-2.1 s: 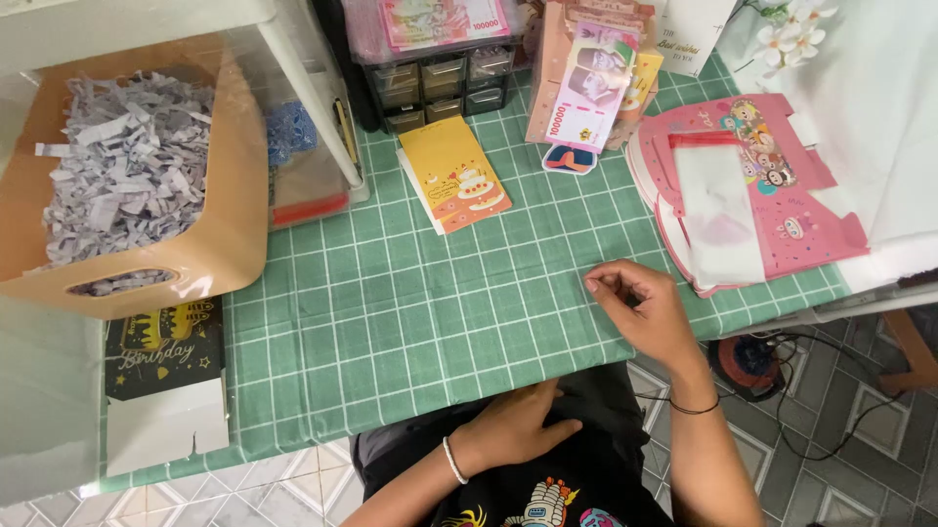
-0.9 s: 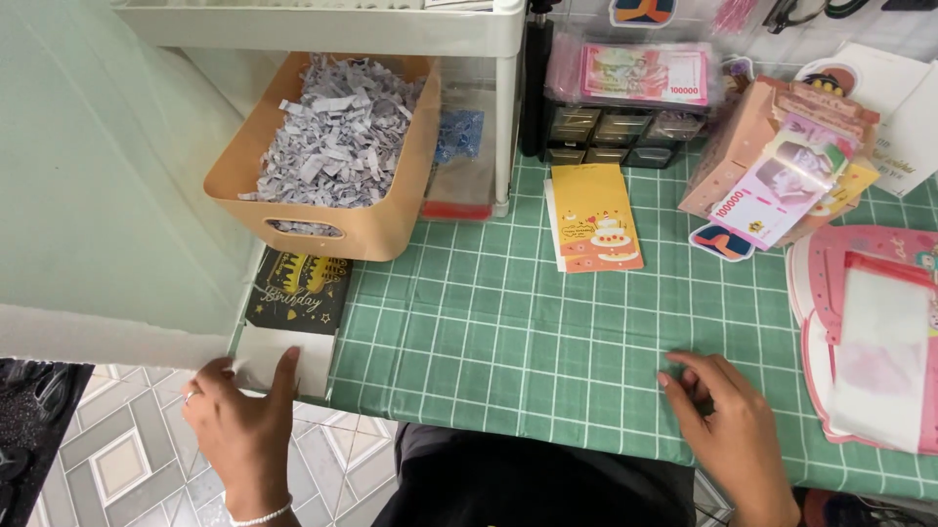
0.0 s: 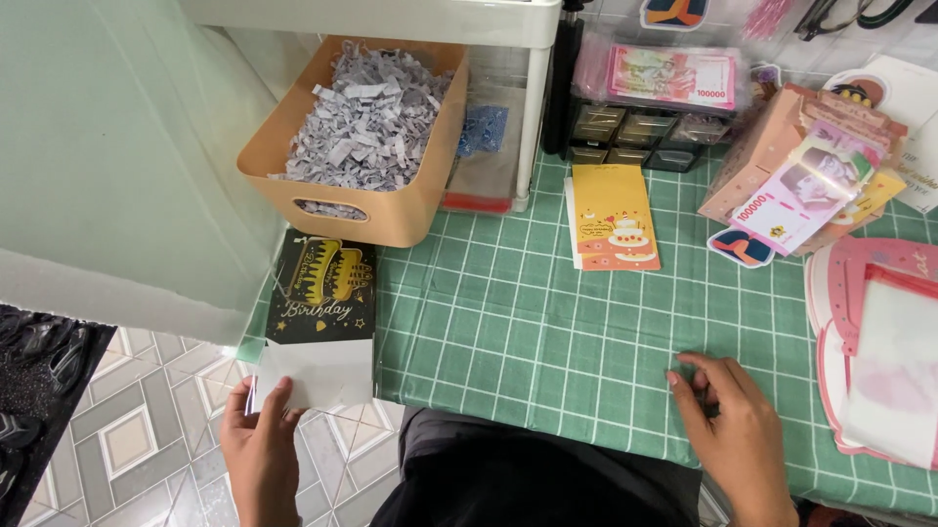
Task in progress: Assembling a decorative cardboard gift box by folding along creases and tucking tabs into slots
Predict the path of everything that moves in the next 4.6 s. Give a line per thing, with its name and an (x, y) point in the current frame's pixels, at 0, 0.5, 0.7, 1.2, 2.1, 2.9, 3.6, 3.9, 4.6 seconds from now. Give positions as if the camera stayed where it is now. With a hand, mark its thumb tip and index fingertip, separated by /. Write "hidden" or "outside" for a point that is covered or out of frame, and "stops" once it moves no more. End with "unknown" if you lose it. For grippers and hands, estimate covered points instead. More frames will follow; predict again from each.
black Happy Birthday cardboard box: (321, 319) (319, 398) (476, 417) (658, 353) (674, 277) (663, 281) stops
yellow and black cake cutout: (327, 272) (383, 351) (547, 410) (702, 413) (662, 342) stops
clear plastic sleeve: (319, 319) (319, 398) (476, 417) (658, 353) (675, 275) (664, 275) stops
left hand: (280, 380)/(259, 379) (221, 437)/(217, 412) (378, 377)/(374, 372) (536, 336)/(565, 306) (620, 499)/(643, 479) (638, 450)/(636, 430) (639, 448)/(640, 427) (634, 451)/(637, 428) (630, 455)/(636, 428)
right hand: (672, 380)/(677, 361) (671, 380)/(677, 363) (662, 396)/(666, 319) (770, 395)/(774, 371) (716, 379)/(739, 344) stops

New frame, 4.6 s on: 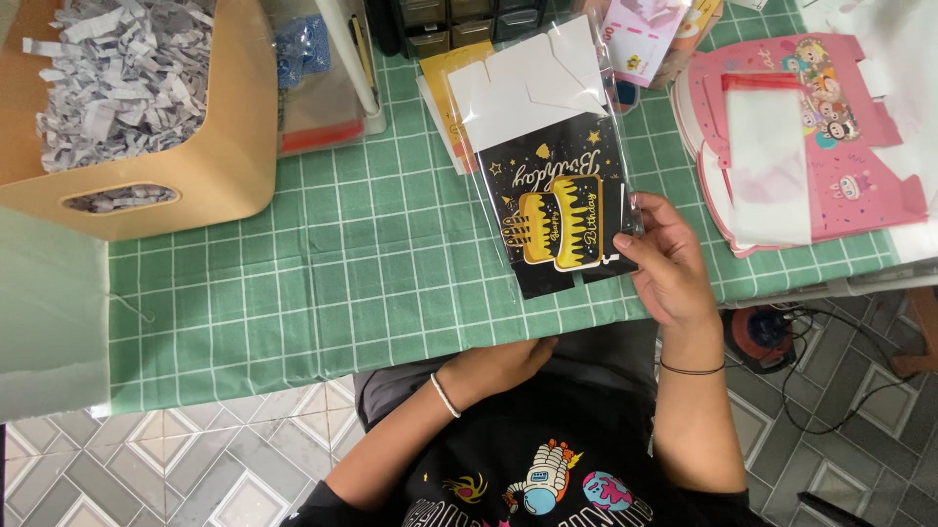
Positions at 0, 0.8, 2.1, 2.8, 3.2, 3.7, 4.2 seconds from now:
black Happy Birthday cardboard box: (544, 160) (541, 160) (507, 208) (486, 198) (484, 195) (467, 126) (475, 147)
yellow and black cake cutout: (560, 224) (558, 224) (480, 263) (468, 255) (467, 251) (436, 198) (443, 215)
clear plastic sleeve: (542, 154) (541, 154) (507, 208) (486, 198) (484, 195) (466, 131) (474, 156)
left hand: (562, 336)/(560, 310) (557, 342)/(562, 309) (468, 186)/(471, 164) (462, 182)/(466, 171) (446, 175)/(454, 168) (441, 127)/(443, 102) (434, 145)/(438, 143)
right hand: (618, 240)/(627, 198) (615, 239)/(625, 197) (586, 144)/(607, 56) (551, 104)/(539, 103) (515, 70)/(499, 48) (548, 13)/outside (534, 48)/(520, 41)

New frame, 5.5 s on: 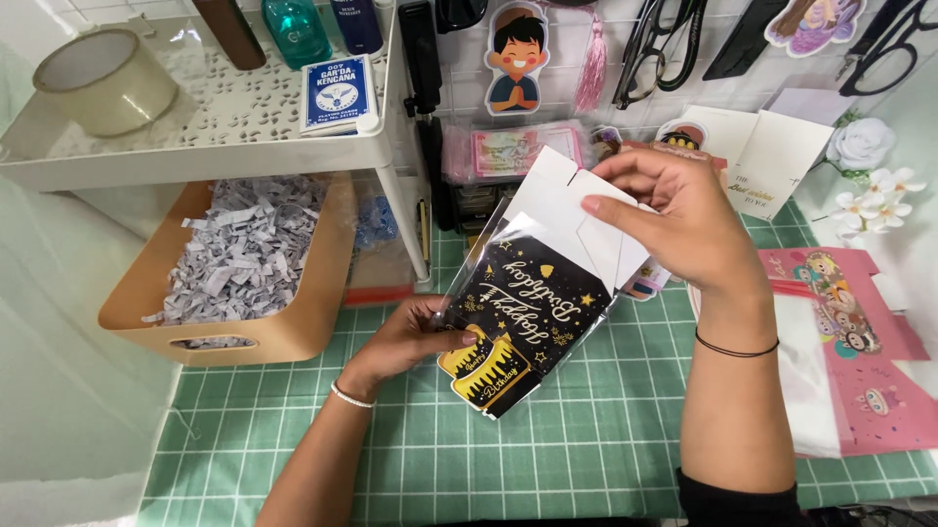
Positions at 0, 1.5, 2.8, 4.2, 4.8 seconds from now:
black Happy Birthday cardboard box: (545, 275) (548, 262) hidden (580, 427) (596, 454)
yellow and black cake cutout: (488, 369) (490, 368) (488, 371) (438, 425) (477, 496)
clear plastic sleeve: (525, 305) (526, 298) (509, 294) (509, 334) (515, 435)
left hand: (484, 342)/(484, 329) (479, 347)/(486, 321) (480, 344)/(489, 319) (426, 423)/(414, 370) (477, 470)/(481, 422)
right hand: (586, 211)/(583, 177) (583, 209)/(593, 209) unknown

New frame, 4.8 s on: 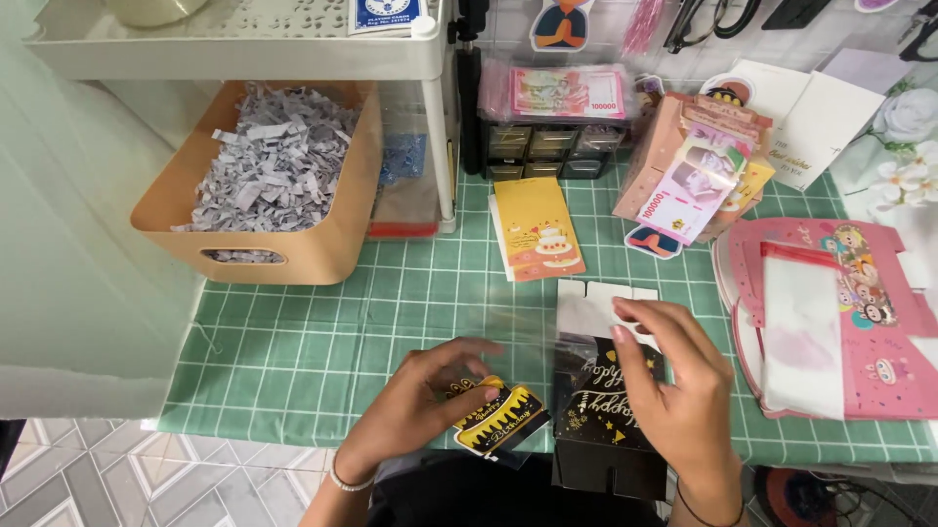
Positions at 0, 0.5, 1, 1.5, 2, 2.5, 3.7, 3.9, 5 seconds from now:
yellow and black cake cutout: (495, 419) (488, 444) (479, 383) (450, 322) (534, 320) (562, 340) (612, 350) (615, 351) (737, 351)
clear plastic sleeve: (535, 366) (538, 368) (536, 326) (498, 304) (565, 257) (418, 233) (265, 352) (251, 365) (251, 365)
left hand: (497, 395)/(503, 351) (495, 417)/(508, 330) (440, 359)/(439, 350) (421, 293)/(417, 270) (489, 269)/(495, 237) (410, 252)/(416, 239) (260, 407)/(197, 388) (258, 396)/(197, 393) (419, 362)/(413, 347)
right hand: (620, 330)/(615, 303) (577, 327)/(571, 296) (634, 284)/(631, 278) (621, 334)/(604, 316) (622, 362)/(605, 349) (614, 374)/(609, 340) (650, 344)/(646, 325) (647, 345)/(643, 328) (779, 353)/(789, 331)

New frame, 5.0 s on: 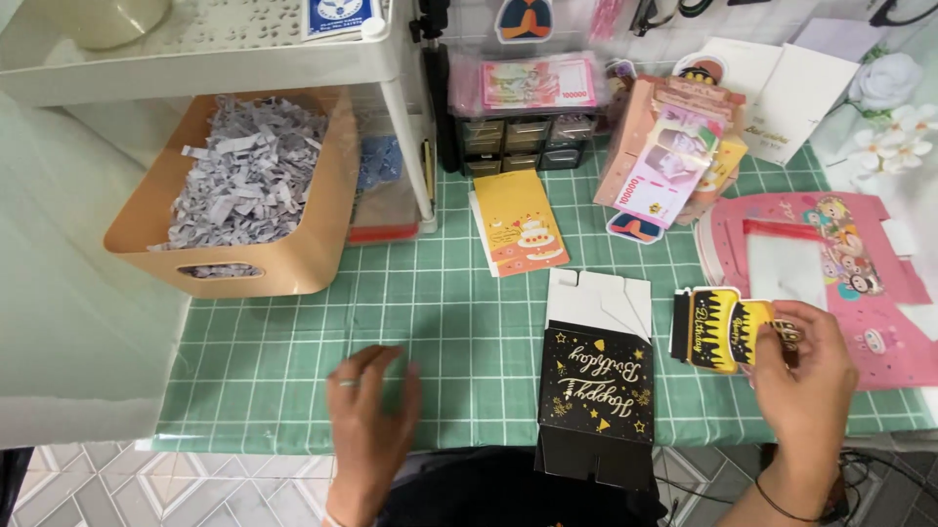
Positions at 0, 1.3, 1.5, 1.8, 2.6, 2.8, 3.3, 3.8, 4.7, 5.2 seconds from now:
black Happy Birthday cardboard box: (596, 376) (606, 349) (618, 328) (571, 303) (602, 376) stops
yellow cake-print cards: (520, 222) (520, 222) (520, 222) (520, 222) (520, 222) (520, 222) (512, 222) (512, 220) (496, 221) (504, 224)
white birthday cards: (482, 234) (482, 234) (482, 234) (482, 234) (482, 234) (482, 234) (475, 217) (469, 219) (453, 225) (445, 206)
left hand: (407, 364)/(399, 350) (564, 371)/(569, 343) (553, 354)/(545, 330) (530, 334)/(496, 275) (486, 268)/(476, 242) (475, 252)/(477, 225) (467, 246)/(477, 224) (470, 246)/(476, 233) (508, 228)/(510, 241) (504, 217)/(505, 228)
right hand: (767, 330)/(776, 308) (637, 369)/(660, 329) (644, 357)/(659, 343) (601, 339)/(615, 334) (651, 355)/(683, 315) (592, 294)/(595, 268) (528, 217)/(550, 211) (533, 211)/(539, 209) (518, 216)/(512, 196) (535, 217)/(528, 203)

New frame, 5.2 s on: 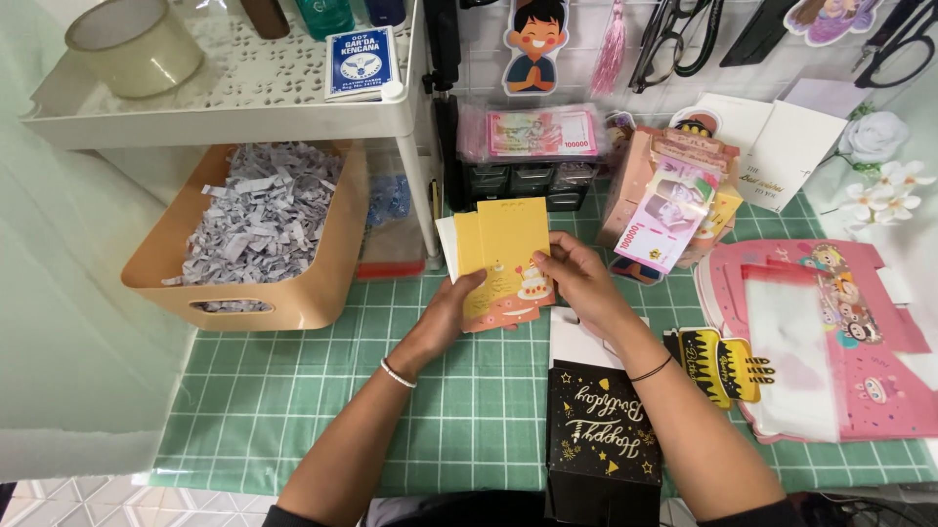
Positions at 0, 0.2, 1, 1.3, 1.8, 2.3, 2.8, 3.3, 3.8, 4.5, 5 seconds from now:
yellow cake-print cards: (507, 265) (514, 260) (524, 260) (520, 277) (503, 318) (459, 407) (464, 458) (454, 450) (416, 446) (491, 298) (499, 266)
white birthday cards: (450, 249) (454, 249) (465, 274) (453, 342) (401, 395) stops
left hand: (507, 260)/(508, 268) (501, 260)/(511, 261) (489, 266)/(483, 280) (442, 331)/(438, 309) (411, 358)/(368, 318) (458, 376)/(478, 366) (467, 393)/(506, 375) (461, 386)/(505, 360) (478, 428)/(450, 330) (475, 385)/(445, 326) (482, 384)/(470, 339)
right hand: (536, 257)/(530, 243) (530, 263)/(526, 241) (539, 258)/(540, 238) (530, 264)/(528, 240) (529, 285)/(518, 263) (480, 450)/(513, 295) (486, 499)/(470, 335) (480, 506)/(490, 328) (531, 382)/(514, 340) (548, 290)/(543, 272) (547, 263)/(550, 249)

